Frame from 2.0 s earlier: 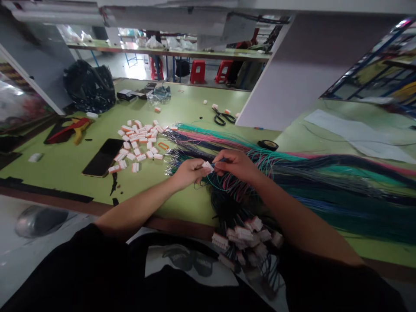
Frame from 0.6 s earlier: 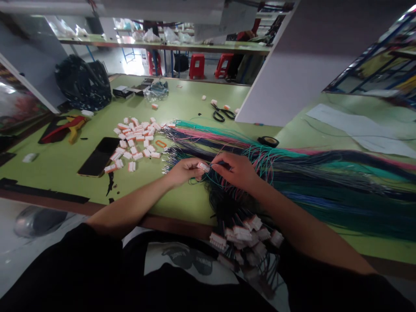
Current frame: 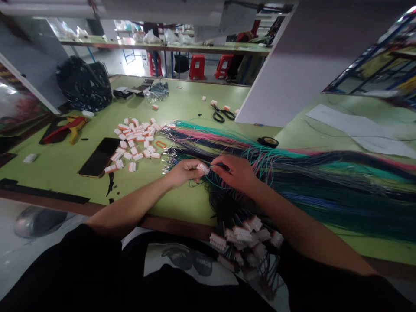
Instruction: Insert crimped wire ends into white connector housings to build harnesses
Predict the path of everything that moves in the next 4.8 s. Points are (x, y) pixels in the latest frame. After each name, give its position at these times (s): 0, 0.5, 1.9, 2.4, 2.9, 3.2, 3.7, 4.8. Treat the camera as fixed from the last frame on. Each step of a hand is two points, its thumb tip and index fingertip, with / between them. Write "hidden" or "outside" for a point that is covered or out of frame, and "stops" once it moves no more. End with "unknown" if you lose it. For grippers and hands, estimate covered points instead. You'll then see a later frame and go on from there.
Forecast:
white connector housing with wires: (203, 168) (203, 172) (190, 155) (185, 150) hidden hidden hidden (184, 155)
thin gray crimped wire: hidden hidden (245, 133) (201, 162) (199, 161) (201, 161) (198, 151) (197, 151)
left hand: (210, 173)/(205, 173) (211, 177)/(204, 178) (204, 160)/(196, 160) (196, 147)/(189, 152) (195, 146)/(188, 153) (200, 150)/(192, 154) (193, 153)/(193, 151) (193, 153)/(196, 154)
right hand: (211, 165)/(210, 168) (208, 170)/(206, 172) (256, 121)/(257, 126) (192, 163)/(192, 164) (194, 159)/(194, 160) (193, 163)/(198, 167) (203, 155)/(201, 155) (199, 152)/(202, 158)

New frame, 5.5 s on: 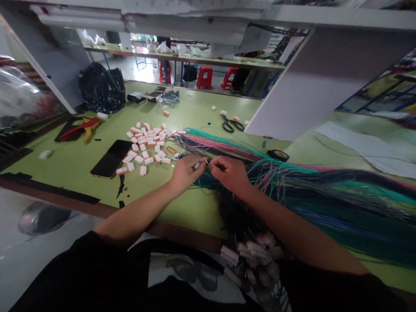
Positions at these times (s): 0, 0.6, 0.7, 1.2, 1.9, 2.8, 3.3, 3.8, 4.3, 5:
white connector housing with wires: (196, 165) hidden hidden hidden hidden (199, 159) (200, 157) (201, 159) (203, 161) (203, 162)
left hand: (204, 163)/(209, 164) (202, 164)/(207, 166) (201, 163)/(206, 165) (202, 163)/(209, 163) (202, 164)/(207, 165) (204, 161)/(207, 156) (202, 159)/(203, 153) (208, 162)/(205, 156) (210, 162)/(205, 159) (210, 163)/(206, 159)
right hand: (211, 166)/(210, 171) (209, 168)/(209, 174) (209, 168)/(209, 173) (212, 166)/(213, 170) (210, 169)/(212, 175) (218, 159)/(217, 163) (212, 162)/(212, 167) (214, 164)/(213, 168) (212, 164)/(212, 169) (211, 166)/(211, 169)

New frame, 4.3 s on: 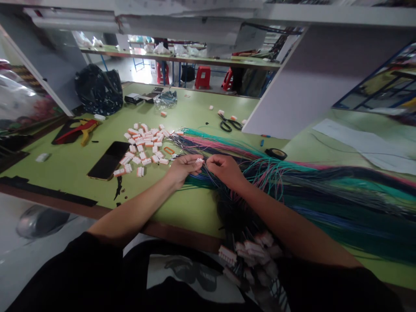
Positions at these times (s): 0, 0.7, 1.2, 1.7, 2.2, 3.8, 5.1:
white connector housing with wires: (200, 161) (200, 162) (201, 160) (215, 134) (245, 146) (247, 148) (252, 151)
black tape roll: (275, 153) (275, 153) (275, 153) (275, 153) hidden (278, 149) (248, 167)
left hand: (207, 162)/(202, 158) (207, 163)/(203, 159) (206, 162)/(202, 157) (220, 136)/(214, 120) (246, 159)/(246, 138) (241, 162)/(237, 163) (238, 164)/(238, 164)
right hand: (209, 164)/(209, 169) (208, 166)/(208, 169) (208, 163)/(210, 167) (213, 154)/(212, 164) (246, 152)/(244, 142) (277, 154)/(273, 154) (253, 175)/(246, 175)

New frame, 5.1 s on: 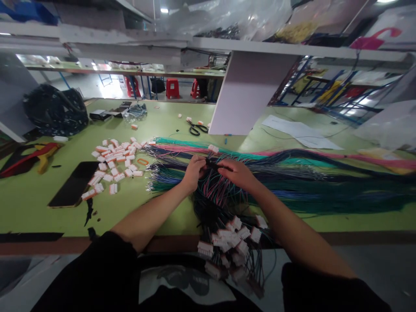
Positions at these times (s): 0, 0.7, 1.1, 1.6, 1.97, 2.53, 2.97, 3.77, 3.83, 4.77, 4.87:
white connector housing with wires: (213, 149) (223, 159) (221, 157) (225, 156) (220, 156) (232, 153) (224, 159) (230, 156) (229, 156) (211, 148) (214, 150)
black tape roll: (213, 163) (215, 151) (204, 150) (217, 170) (206, 155) (214, 166) (201, 156) (207, 164) (207, 163) hidden hidden
left hand: (205, 162)/(204, 162) (216, 161)/(209, 165) (213, 162)/(206, 161) (213, 165)/(209, 164) (210, 163)/(206, 161) (219, 178)/(214, 172) (211, 154)/(210, 157) (210, 168)/(209, 171) (209, 168)/(208, 171) (211, 167)/(208, 167) (207, 165)/(206, 166)
right hand: (218, 169)/(213, 170) (216, 161)/(207, 157) (211, 163)/(209, 157) (215, 159)/(218, 162) (210, 159)/(213, 159) (217, 156)/(226, 162) (212, 162)/(215, 165) (210, 160)/(210, 162) (209, 161)/(208, 165) (202, 158)/(207, 160) (201, 160)/(204, 159)

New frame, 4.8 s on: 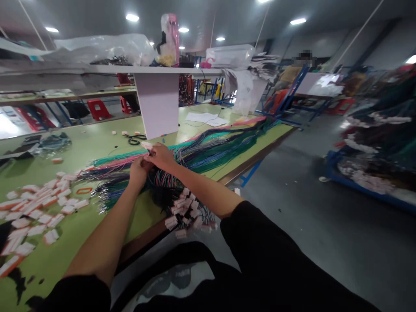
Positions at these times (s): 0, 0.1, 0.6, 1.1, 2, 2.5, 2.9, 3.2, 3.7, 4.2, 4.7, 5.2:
white connector housing with wires: (148, 146) (150, 146) (137, 141) (131, 139) hidden hidden hidden hidden hidden hidden hidden hidden
white and orange connector housing: hidden hidden hidden hidden hidden hidden hidden (79, 195) (83, 188) (86, 197) (98, 195) (99, 194)
dark green crimped wire: hidden hidden hidden hidden hidden hidden hidden hidden (116, 202) (115, 174) (111, 194) (113, 194)
left hand: (153, 160)/(151, 161) (150, 160)/(150, 161) (143, 158)/(146, 159) (135, 159)/(138, 160) (162, 179)/(163, 178) unknown
right hand: (144, 156)/(149, 156) (144, 158)/(147, 157) (146, 161)/(143, 164) (144, 167)/(143, 171) (166, 136)/(167, 130) (123, 195)/(122, 197) (127, 200)/(130, 201) (122, 203)/(123, 203) (120, 202)/(122, 203) (116, 174)/(117, 174) (115, 191)/(117, 194) (119, 192)/(121, 195)

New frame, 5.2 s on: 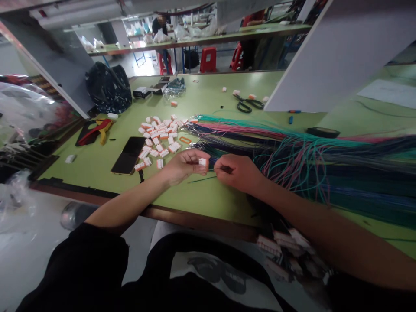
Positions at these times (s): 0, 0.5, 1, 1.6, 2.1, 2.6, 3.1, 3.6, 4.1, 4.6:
white and orange connector housing: (203, 163) (204, 163) (204, 164) (202, 173) (202, 184) (203, 187) (205, 189) (204, 189) (204, 166) (206, 167)
dark green crimped wire: (213, 169) (211, 170) (212, 170) (215, 177) (215, 186) (216, 188) (217, 190) (216, 190) (215, 174) (216, 174)
left hand: (209, 169)/(208, 159) (210, 168)/(208, 160) (211, 169)/(208, 162) (205, 180)/(207, 168) (205, 192)/(210, 176) (208, 198)/(212, 177) (208, 200)/(215, 182) (207, 198)/(208, 193) (211, 174)/(213, 164) (209, 175)/(217, 162)
right hand: (219, 170)/(219, 175) (214, 169)/(215, 173) (215, 171)/(215, 175) (228, 168)/(222, 169) (230, 173)/(221, 176) (225, 166)/(224, 168) (218, 169)/(213, 169) (215, 160)/(212, 162) (218, 168)/(219, 170) (220, 170)/(220, 174)

